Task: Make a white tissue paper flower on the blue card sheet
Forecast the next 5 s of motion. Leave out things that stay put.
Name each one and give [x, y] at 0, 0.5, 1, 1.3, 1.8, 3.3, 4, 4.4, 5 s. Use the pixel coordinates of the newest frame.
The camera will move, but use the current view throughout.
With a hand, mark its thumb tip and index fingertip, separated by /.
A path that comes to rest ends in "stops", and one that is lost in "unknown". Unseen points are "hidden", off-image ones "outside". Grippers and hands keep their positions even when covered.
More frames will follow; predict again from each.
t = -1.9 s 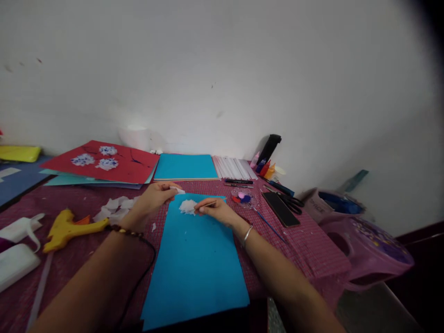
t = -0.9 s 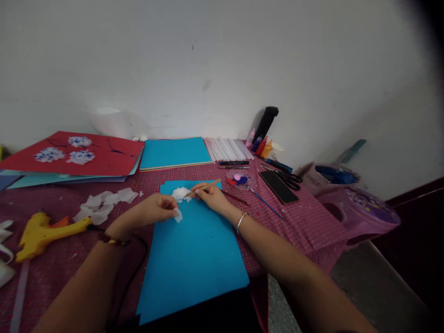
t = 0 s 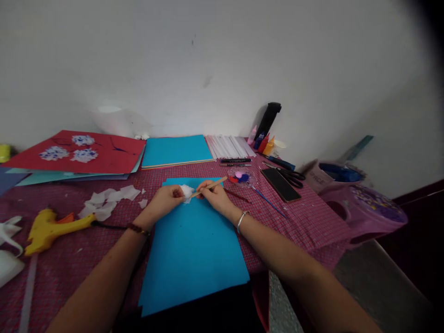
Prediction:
tan wooden pencil: [210, 186] [204, 192] [202, 200] [195, 212] [200, 198] [199, 195] [197, 196] [198, 195] [200, 188]
white tissue paper piece: hidden hidden hidden hidden hidden [129, 194] [129, 194] [133, 192] [148, 185]
left hand: [184, 198]/[182, 200] [183, 197]/[182, 199] [183, 191]/[180, 197] [181, 190]/[176, 194] [176, 181]/[178, 192] [129, 201]/[135, 194] [117, 190]/[122, 189] [130, 194]/[135, 194] [148, 184]/[147, 188]
right hand: [201, 189]/[198, 191] [196, 195]/[191, 198] [194, 200]/[188, 201] [189, 210]/[190, 212] [194, 199]/[189, 200] [194, 196]/[187, 196] [194, 196]/[187, 196] [194, 196]/[187, 196] [198, 189]/[192, 192]

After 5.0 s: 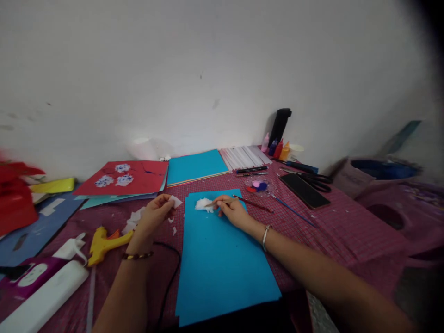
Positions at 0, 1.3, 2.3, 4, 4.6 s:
tan wooden pencil: [220, 201] [220, 211] [217, 229] [222, 205] [222, 204]
white tissue paper piece: [176, 202] [204, 211] hidden hidden hidden
white tissue paper piece: hidden [158, 209] [158, 209] [164, 195] [206, 210]
left hand: [175, 200]/[174, 204] [202, 208]/[200, 209] [200, 200]/[198, 207] [165, 195]/[161, 199] [203, 210]/[203, 212]
right hand: [218, 202]/[213, 205] [215, 213]/[210, 215] [211, 227]/[209, 226] [217, 204]/[211, 207] [217, 205]/[210, 207]

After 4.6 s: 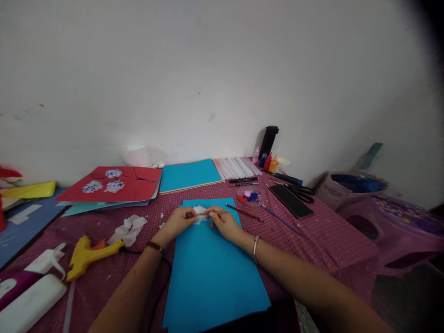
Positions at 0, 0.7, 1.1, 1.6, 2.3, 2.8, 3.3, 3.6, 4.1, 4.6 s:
tan wooden pencil: [215, 213] [211, 223] [207, 232] [204, 240] [206, 242] [225, 197] [221, 198] [224, 196] [216, 193] [208, 194]
left hand: [196, 219]/[196, 220] [193, 216]/[192, 218] [193, 216]/[193, 216] [190, 215]/[190, 213] [190, 215]/[190, 213] [168, 197]/[178, 198] [186, 199]/[195, 196] [210, 227]/[211, 209] [187, 190]/[193, 191] unknown
right hand: [210, 213]/[203, 215] [207, 224]/[200, 224] [203, 229]/[198, 229] [203, 240]/[202, 238] [201, 241]/[199, 240] [224, 195]/[218, 197] [219, 196]/[213, 196] [222, 194]/[215, 194] [213, 192]/[209, 191] [208, 191]/[203, 191]

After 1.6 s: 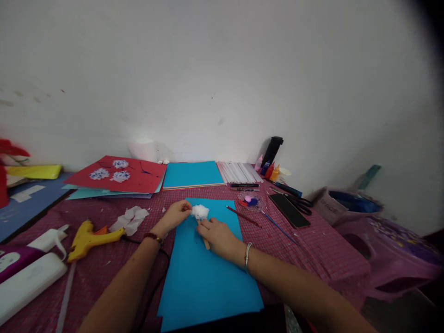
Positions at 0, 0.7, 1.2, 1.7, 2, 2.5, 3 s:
tan wooden pencil: [203, 238] [205, 239] [227, 199] [223, 199] [227, 197] [219, 194] [211, 194]
left hand: [191, 212]/[191, 211] [191, 212]/[191, 210] [173, 192]/[182, 194] [190, 196]/[198, 194] [209, 226]/[212, 209] [191, 187]/[197, 189] unknown
right hand: [202, 237]/[201, 235] [201, 238]/[198, 237] [227, 196]/[220, 197] [222, 197]/[215, 197] [225, 195]/[218, 195] [216, 192]/[212, 191] [211, 191]/[206, 190]

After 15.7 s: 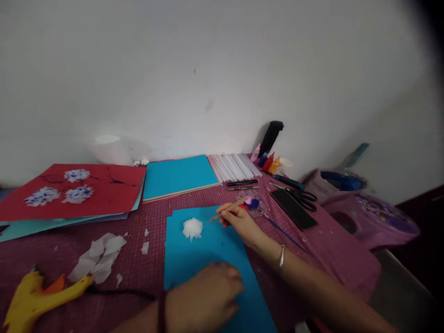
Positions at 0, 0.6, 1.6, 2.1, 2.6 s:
tan wooden pencil: [228, 209] [232, 220] [224, 230] [188, 229] [160, 235]
left hand: [238, 295]/[240, 290] [189, 225]/[193, 210] [195, 241]/[196, 245] [241, 332]/[239, 306] [246, 313]/[243, 303]
right hand: [221, 212]/[218, 213] [226, 220]/[222, 221] [223, 226]/[214, 227] [187, 236]/[179, 236] [156, 230]/[153, 229]

